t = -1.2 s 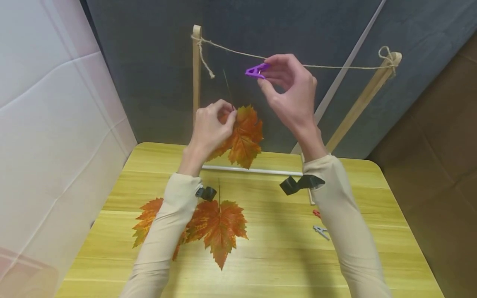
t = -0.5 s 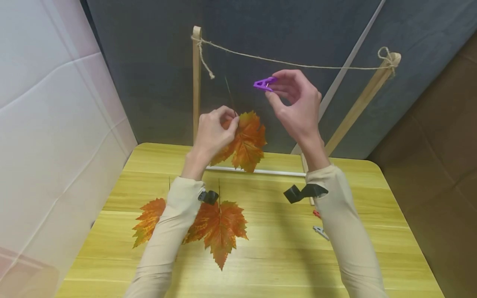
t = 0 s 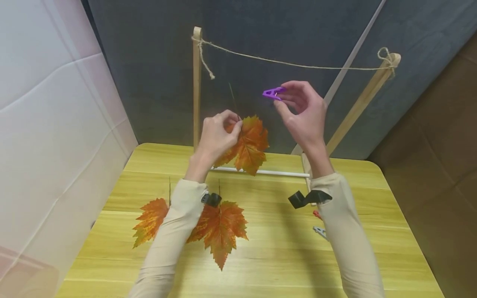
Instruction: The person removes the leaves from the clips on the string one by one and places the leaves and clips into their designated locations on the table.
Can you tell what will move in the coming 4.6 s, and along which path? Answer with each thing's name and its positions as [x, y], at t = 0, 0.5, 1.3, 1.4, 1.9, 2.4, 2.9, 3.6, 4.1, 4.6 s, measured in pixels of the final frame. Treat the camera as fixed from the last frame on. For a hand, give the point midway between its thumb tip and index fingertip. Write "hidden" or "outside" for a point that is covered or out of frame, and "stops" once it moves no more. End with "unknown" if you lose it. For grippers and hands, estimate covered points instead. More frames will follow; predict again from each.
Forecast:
orange maple leaf: [246, 144] [249, 147] [251, 154] [252, 155] [255, 162] [257, 167] [258, 173] [260, 182] [262, 191] [265, 197]
purple clip: [274, 94] [278, 101] [285, 114] [287, 116] [291, 123] [295, 131] [299, 138] [301, 150] [305, 160] [307, 169]
left hand: [230, 124] [233, 127] [237, 136] [238, 136] [238, 142] [240, 146] [241, 152] [244, 160] [248, 166] [251, 172]
right hand: [267, 95] [272, 101] [279, 116] [280, 117] [285, 125] [289, 132] [293, 140] [295, 152] [299, 162] [300, 170]

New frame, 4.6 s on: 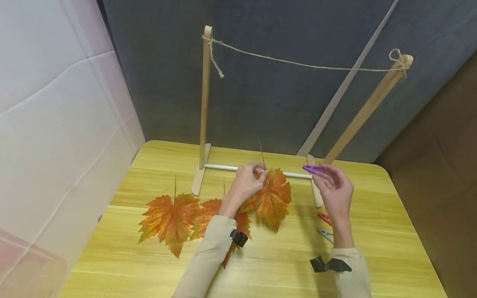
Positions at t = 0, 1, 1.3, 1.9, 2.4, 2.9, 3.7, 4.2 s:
orange maple leaf: [270, 197] [274, 207] [276, 211] [277, 216] [278, 220] [280, 224] [282, 229] [284, 230]
purple clip: [313, 170] [313, 190] [313, 196] [315, 202] [317, 207] [320, 215] [324, 230] [324, 234]
left hand: [257, 172] [262, 178] [264, 182] [265, 186] [268, 190] [269, 193] [271, 198] [271, 200]
right hand: [306, 171] [306, 191] [306, 196] [307, 203] [310, 209] [313, 217] [317, 232] [316, 236]

